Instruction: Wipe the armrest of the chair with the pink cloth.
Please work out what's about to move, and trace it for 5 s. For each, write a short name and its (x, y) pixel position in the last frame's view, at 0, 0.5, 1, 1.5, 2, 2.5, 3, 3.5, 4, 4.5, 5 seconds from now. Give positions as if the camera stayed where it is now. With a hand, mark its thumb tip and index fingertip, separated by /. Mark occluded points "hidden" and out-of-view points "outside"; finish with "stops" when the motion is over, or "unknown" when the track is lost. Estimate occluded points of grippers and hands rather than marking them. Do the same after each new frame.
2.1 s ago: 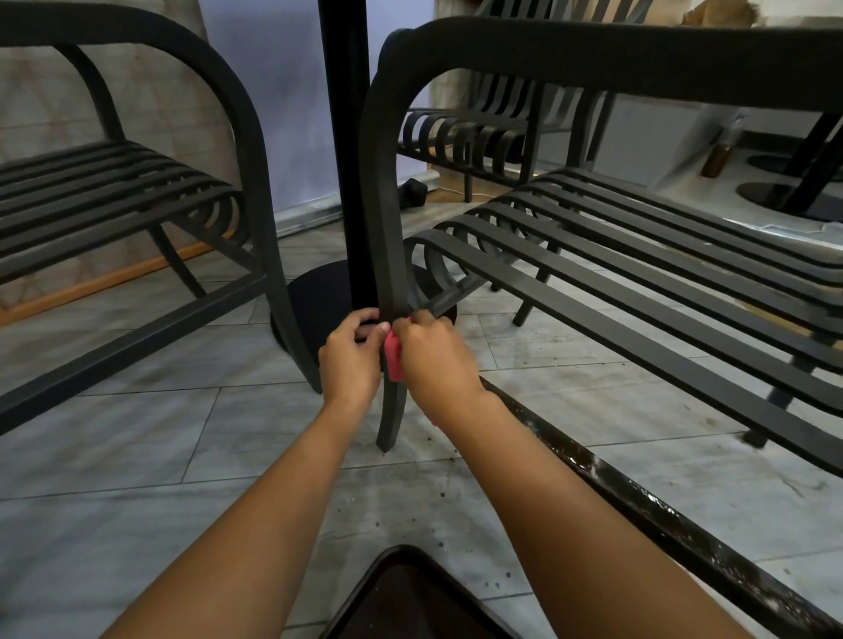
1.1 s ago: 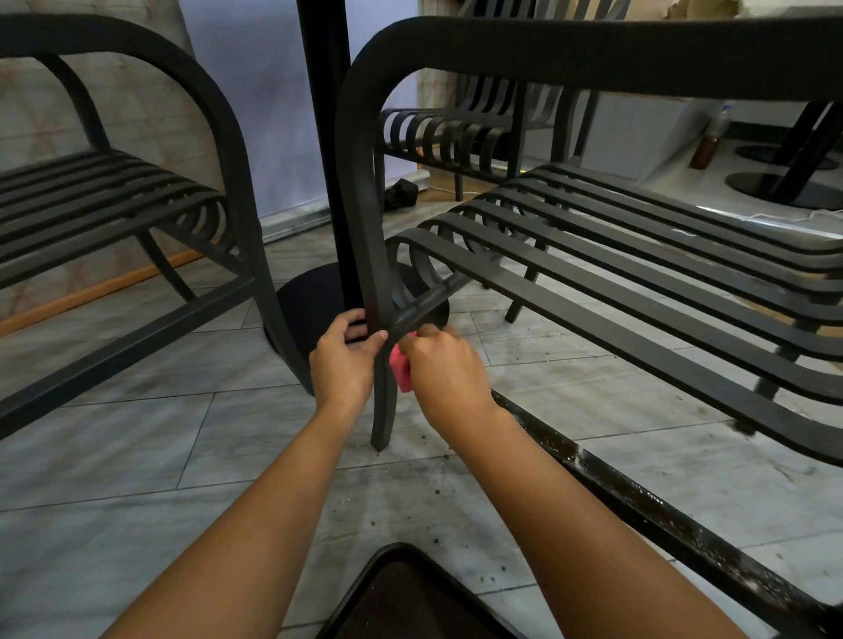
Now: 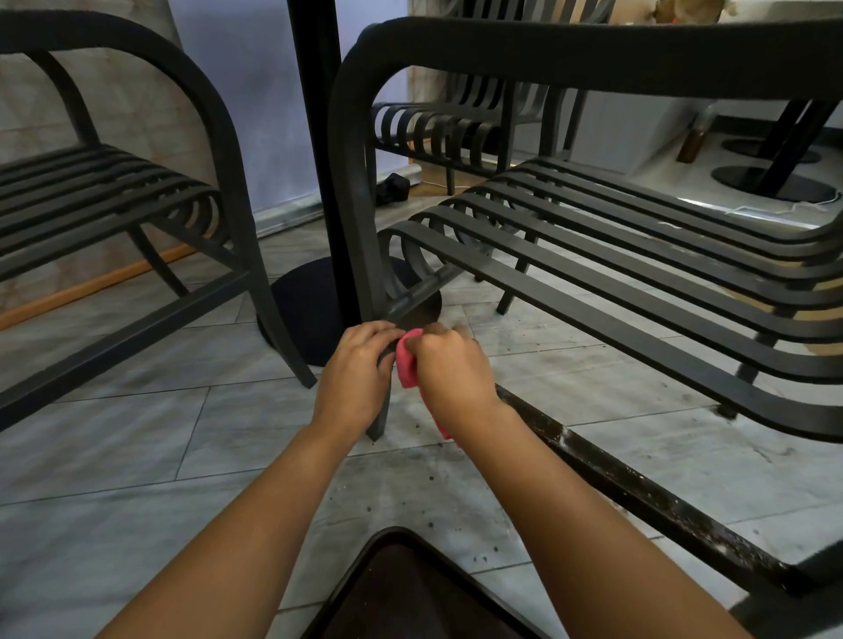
pink cloth: (408, 362) (417, 362) (431, 373) (491, 417) (445, 397) (447, 382) (467, 397) (498, 438) (532, 453) (505, 424) (521, 433)
left hand: (395, 348)/(400, 323) (393, 361)/(399, 329) (401, 370)/(400, 327) (425, 360)/(420, 330) (422, 359)/(433, 345) (425, 364)/(432, 344) (426, 364)/(431, 345) (433, 366)/(432, 342) (489, 407)/(487, 377) (485, 406)/(489, 385) (480, 404)/(485, 380)
right hand: (424, 358)/(414, 341) (435, 366)/(424, 340) (453, 379)/(439, 356) (503, 374)/(486, 358) (458, 382)/(450, 352) (470, 410)/(464, 389) (488, 397)/(474, 367) (511, 417)/(492, 396) (534, 397)/(516, 408) (531, 477)/(513, 431) (547, 508)/(535, 464)

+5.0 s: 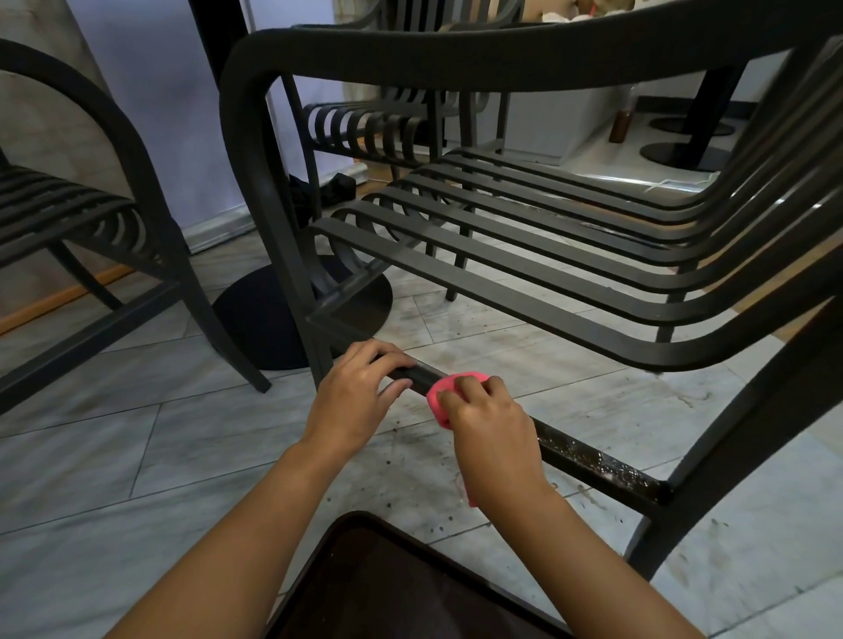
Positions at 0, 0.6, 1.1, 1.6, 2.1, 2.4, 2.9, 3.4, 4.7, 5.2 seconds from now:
pink cloth: (443, 402) (509, 469) (505, 461) (488, 429) (504, 440) (517, 447) (589, 509) (562, 476) (591, 505) (605, 560)
left hand: (407, 382)/(409, 359) (412, 385)/(412, 358) (454, 405)/(454, 380) (453, 405)/(452, 381) (462, 419)/(452, 386) (466, 418)/(452, 386) (508, 453)/(510, 407) (517, 457)/(516, 415) (518, 465)/(516, 425) (521, 465)/(521, 427)
right hand: (470, 465)/(456, 428) (520, 490)/(497, 442) (505, 424)/(485, 403) (515, 466)/(492, 430) (527, 487)/(508, 440) (535, 500)/(517, 447) (598, 528)/(573, 462) (579, 526)/(570, 456) (636, 587)/(598, 506) (637, 566)/(611, 510)

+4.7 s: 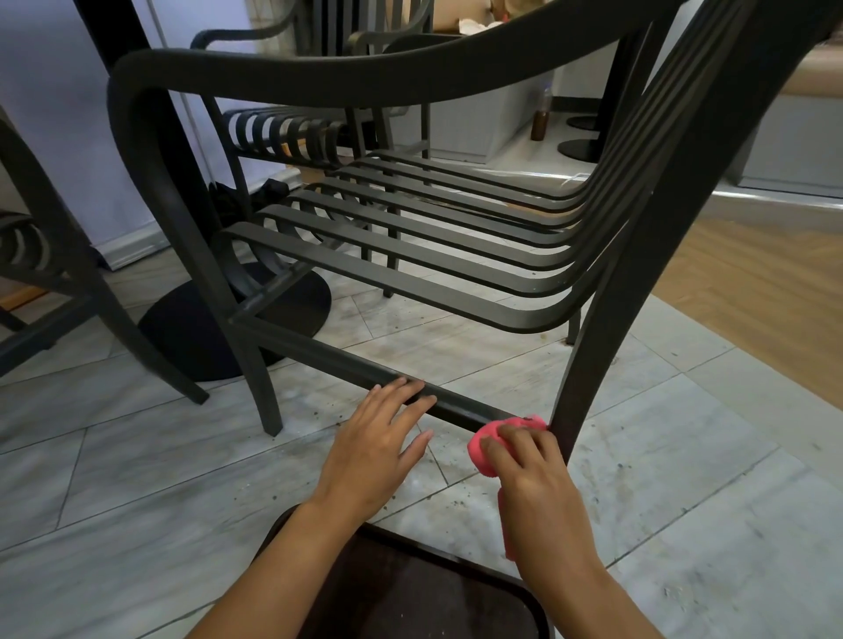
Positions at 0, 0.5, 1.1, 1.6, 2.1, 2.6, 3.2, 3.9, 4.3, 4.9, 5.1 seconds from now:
pink cloth: (490, 455) (490, 492) (502, 398) (507, 416) (517, 520) (479, 454) (577, 462) (472, 567) (447, 530) (523, 506) (661, 495)
left hand: (428, 430)/(428, 396) (429, 428)/(430, 397) (439, 435)/(443, 398) (459, 450)/(462, 402) (459, 451)/(462, 403) (454, 445)/(454, 398) (456, 449)/(458, 403) (435, 464)/(440, 424) (409, 497)/(408, 441) (474, 379)/(423, 315) (597, 211)/(476, 228)
right hand: (529, 516)/(494, 454) (517, 493)/(491, 449) (508, 441)/(512, 416) (534, 464)/(530, 419) (535, 515)/(521, 490) (498, 447)/(499, 405) (523, 475)/(526, 427) (492, 558)/(480, 528) (449, 585)/(435, 470) (541, 530)/(494, 387) (705, 576)/(580, 351)

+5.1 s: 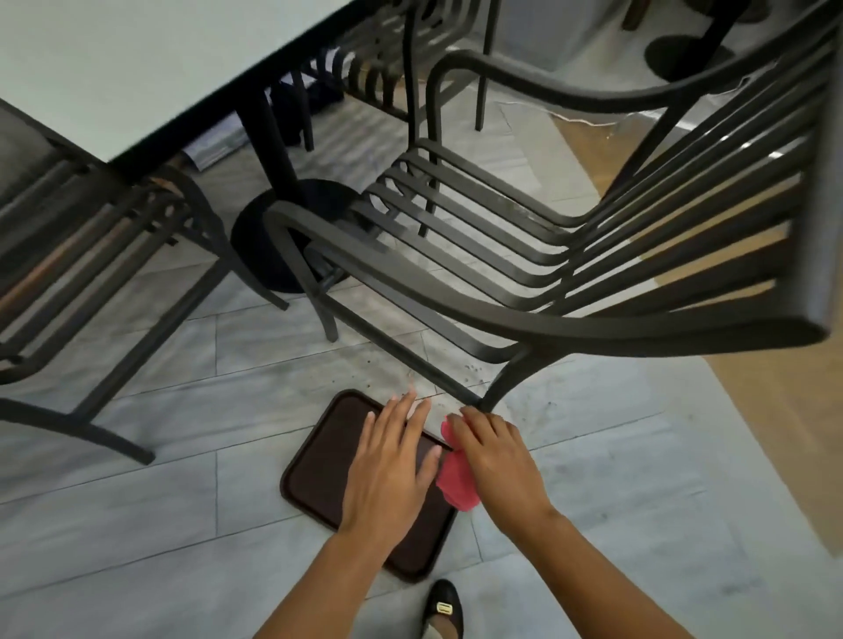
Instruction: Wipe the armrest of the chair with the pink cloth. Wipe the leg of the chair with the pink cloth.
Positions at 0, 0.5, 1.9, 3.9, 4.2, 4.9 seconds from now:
pink cloth: (456, 474) (547, 531) outside (710, 114) (693, 124) (691, 129)
left hand: (435, 437)/(423, 400) (531, 523)/(503, 454) outside (696, 127)/(694, 103) (707, 127)/(698, 101) (707, 127)/(698, 106)
right hand: (459, 492)/(453, 430) (558, 528)/(544, 487) outside (710, 99)/(717, 79) (699, 114)/(696, 97) (697, 140)/(684, 139)

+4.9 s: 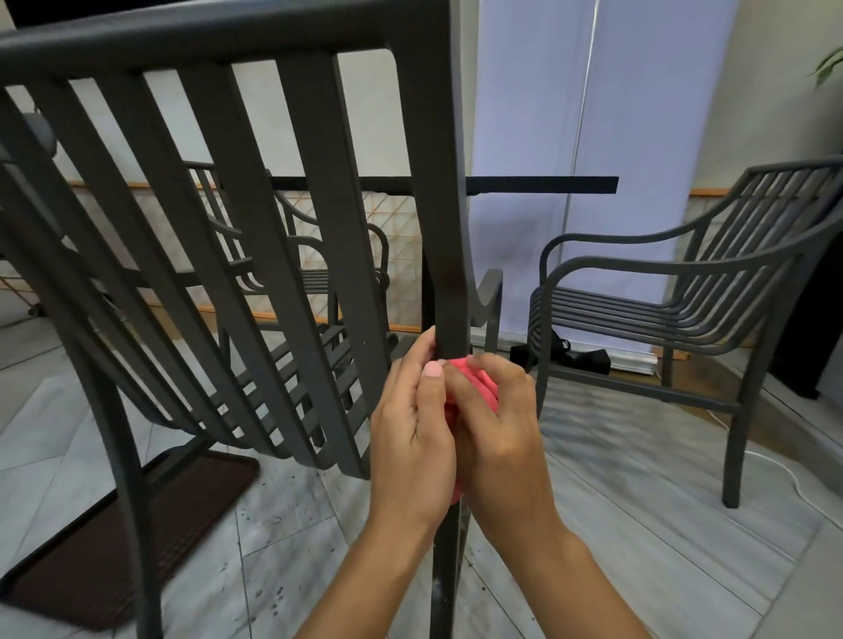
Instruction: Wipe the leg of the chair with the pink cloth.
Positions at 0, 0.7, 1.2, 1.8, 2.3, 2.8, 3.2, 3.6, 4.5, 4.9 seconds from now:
pink cloth: (466, 389) (444, 394) (434, 421) (434, 476) (477, 500) (444, 470) (439, 509) (443, 528) (472, 536) (436, 466)
left hand: (430, 364)/(443, 319) (416, 414)/(456, 444) (413, 421)/(454, 407) (405, 441)/(445, 454) (408, 452)/(439, 452) (404, 443)/(436, 427) (411, 454)/(443, 438) (421, 483)/(445, 466) (414, 462)/(431, 461) (392, 444)/(441, 440)
right hand: (424, 388)/(423, 377) (465, 349)/(449, 335) (431, 407)/(434, 377) (436, 449)/(437, 420) (514, 437)/(498, 426) (442, 438)/(465, 386) (448, 451)/(457, 427) (451, 474)/(460, 449) (479, 494)/(486, 453) (455, 430)/(447, 399)

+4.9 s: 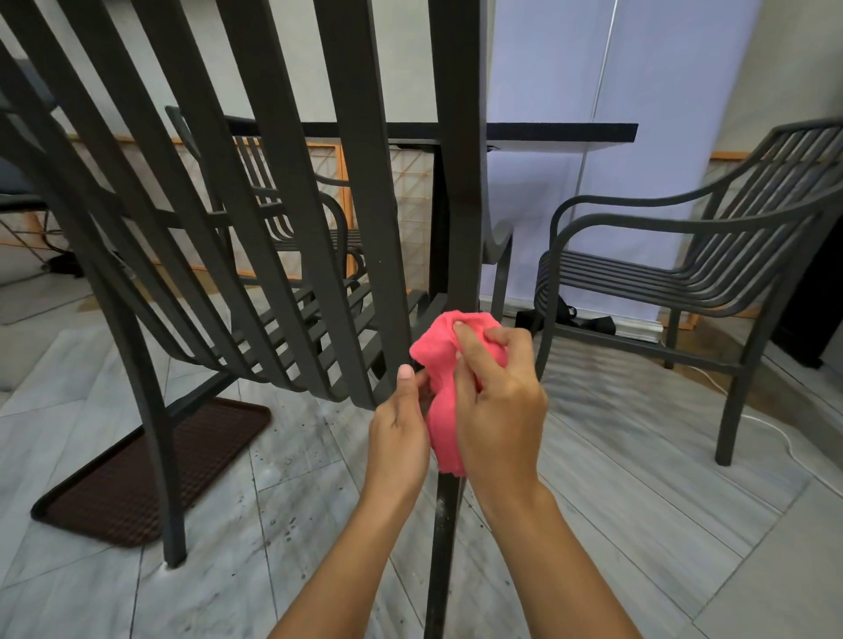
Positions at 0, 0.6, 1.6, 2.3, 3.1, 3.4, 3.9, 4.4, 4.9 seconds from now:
pink cloth: (445, 382) (442, 428) (465, 511) (440, 468) (447, 528) (466, 505) (451, 465) (446, 499) (449, 536)
left hand: (404, 362)/(450, 361) (413, 392)/(452, 414) (422, 414)/(437, 402) (422, 399)/(450, 392) (429, 411)/(453, 397) (422, 428)/(441, 411) (428, 438)/(449, 422) (421, 442)/(449, 437) (424, 448)/(448, 440)
right hand: (464, 349)/(457, 322) (457, 398)/(450, 376) (486, 471)/(471, 438) (448, 422)/(462, 422) (451, 472)/(465, 466) (470, 451)/(485, 440) (451, 406)/(467, 405) (448, 436)/(462, 441) (450, 464)/(462, 465)

